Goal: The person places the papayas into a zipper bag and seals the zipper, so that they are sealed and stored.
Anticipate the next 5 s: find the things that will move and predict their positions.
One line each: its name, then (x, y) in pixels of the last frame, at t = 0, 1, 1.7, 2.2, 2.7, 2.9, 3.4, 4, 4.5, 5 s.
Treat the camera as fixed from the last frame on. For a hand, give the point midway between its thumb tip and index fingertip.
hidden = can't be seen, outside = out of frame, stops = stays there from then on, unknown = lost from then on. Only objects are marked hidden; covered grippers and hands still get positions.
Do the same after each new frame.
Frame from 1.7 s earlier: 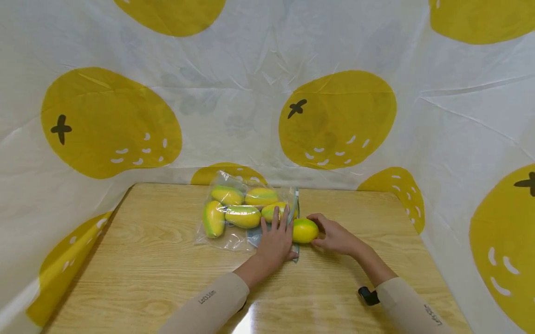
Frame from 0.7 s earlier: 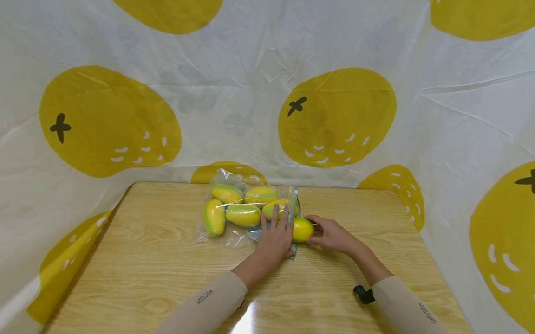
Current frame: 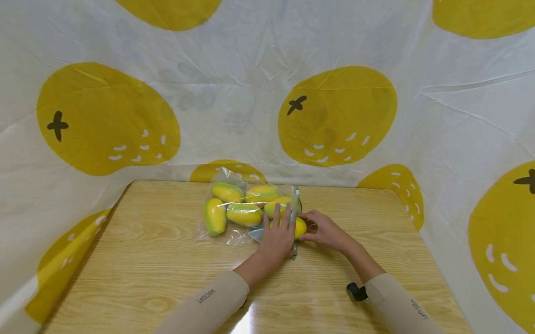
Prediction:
yellow-green papaya: (293, 227) (292, 228) (284, 228) (275, 227) stops
right hand: (303, 228) (304, 229) (302, 229) (300, 230) (301, 230) (304, 228) (313, 203) (304, 195) stops

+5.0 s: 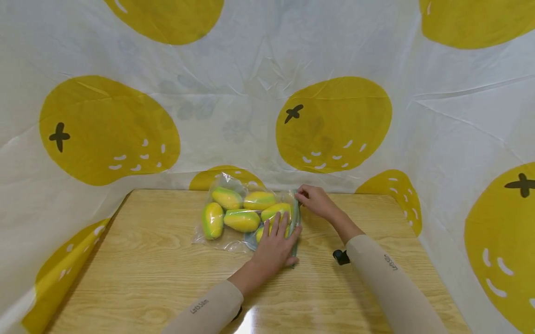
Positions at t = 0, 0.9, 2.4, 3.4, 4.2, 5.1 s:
clear zipper bag of papayas: (248, 216) (249, 218) (250, 220) (257, 218) (262, 216) (265, 218)
yellow-green papaya: (273, 235) (273, 235) (276, 242) (283, 240) (289, 235) (292, 239)
left hand: (305, 245) (284, 203) (295, 188) (288, 179) (288, 169) (291, 181)
right hand: (301, 198) (300, 195) (296, 194) (302, 210) (315, 238) (324, 242)

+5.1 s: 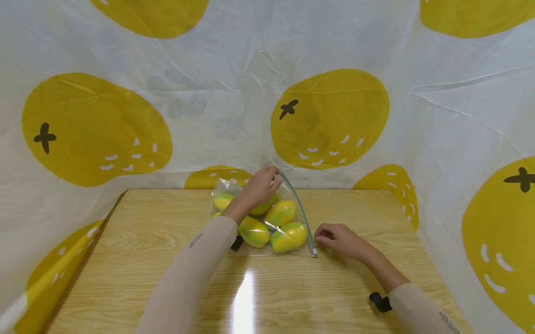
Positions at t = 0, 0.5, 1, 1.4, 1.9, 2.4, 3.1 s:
clear zipper bag of papayas: (261, 217) (261, 217) (261, 216) (259, 217) (261, 218) (276, 218) (279, 217)
yellow-green papaya: (289, 238) (288, 233) (288, 233) (287, 234) (286, 237) (302, 237) (305, 235)
left hand: (287, 178) (270, 184) (237, 188) (219, 198) (227, 203) (243, 204) (247, 202)
right hand: (322, 240) (319, 211) (307, 197) (301, 201) (300, 202) (317, 203) (322, 202)

